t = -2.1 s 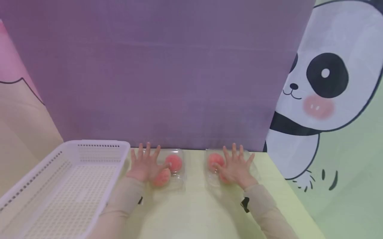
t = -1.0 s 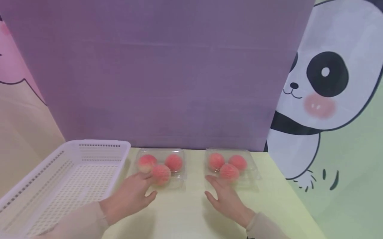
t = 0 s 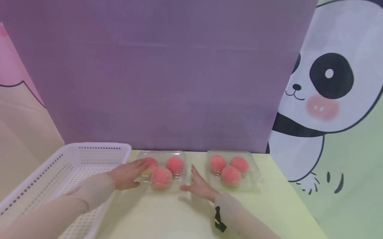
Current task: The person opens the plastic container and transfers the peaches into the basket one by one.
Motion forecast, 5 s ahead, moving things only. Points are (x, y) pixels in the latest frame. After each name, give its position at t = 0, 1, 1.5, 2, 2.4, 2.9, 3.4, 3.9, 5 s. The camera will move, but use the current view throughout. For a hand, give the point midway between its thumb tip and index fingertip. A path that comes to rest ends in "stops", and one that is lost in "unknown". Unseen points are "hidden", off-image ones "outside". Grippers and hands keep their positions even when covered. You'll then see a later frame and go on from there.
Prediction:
left hand: (145, 173) (147, 174) (147, 174) (147, 175) (146, 175) (147, 174) (147, 175) (170, 173) (177, 172)

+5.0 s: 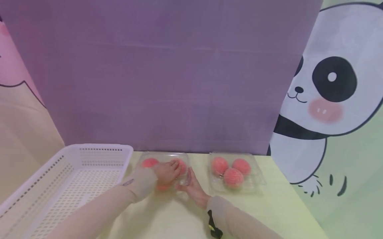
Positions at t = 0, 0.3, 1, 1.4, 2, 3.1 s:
left hand: (179, 174) (179, 173) (181, 170) (182, 169) (146, 166) unknown

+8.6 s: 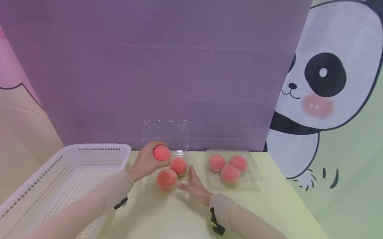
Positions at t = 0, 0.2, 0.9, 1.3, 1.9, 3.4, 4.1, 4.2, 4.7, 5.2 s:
pink and yellow peach: (161, 153) (153, 150) (120, 139) (97, 145) (85, 161) (80, 171) (80, 174) stops
left hand: (168, 153) (161, 148) (127, 135) (105, 141) (92, 159) (87, 165) (87, 166) (87, 166) (98, 157) (126, 145)

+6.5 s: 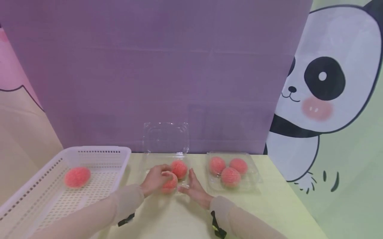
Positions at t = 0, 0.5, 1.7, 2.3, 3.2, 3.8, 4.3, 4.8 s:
pink peach: (168, 182) (168, 182) (166, 181) (167, 178) (166, 173) (141, 159) (114, 153) (105, 160)
left hand: (174, 173) (173, 177) (173, 179) (174, 176) (172, 170) (148, 155) (122, 148) (112, 155)

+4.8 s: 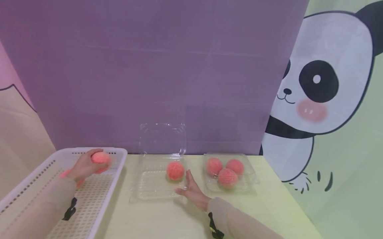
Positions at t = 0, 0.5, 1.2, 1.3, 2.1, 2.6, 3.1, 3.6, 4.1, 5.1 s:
pink peach: (101, 162) (97, 171) (100, 175) stops
left hand: (108, 157) (104, 166) (107, 171) (107, 171) (105, 171) (106, 162) (126, 154) (152, 156) (171, 165) (178, 165)

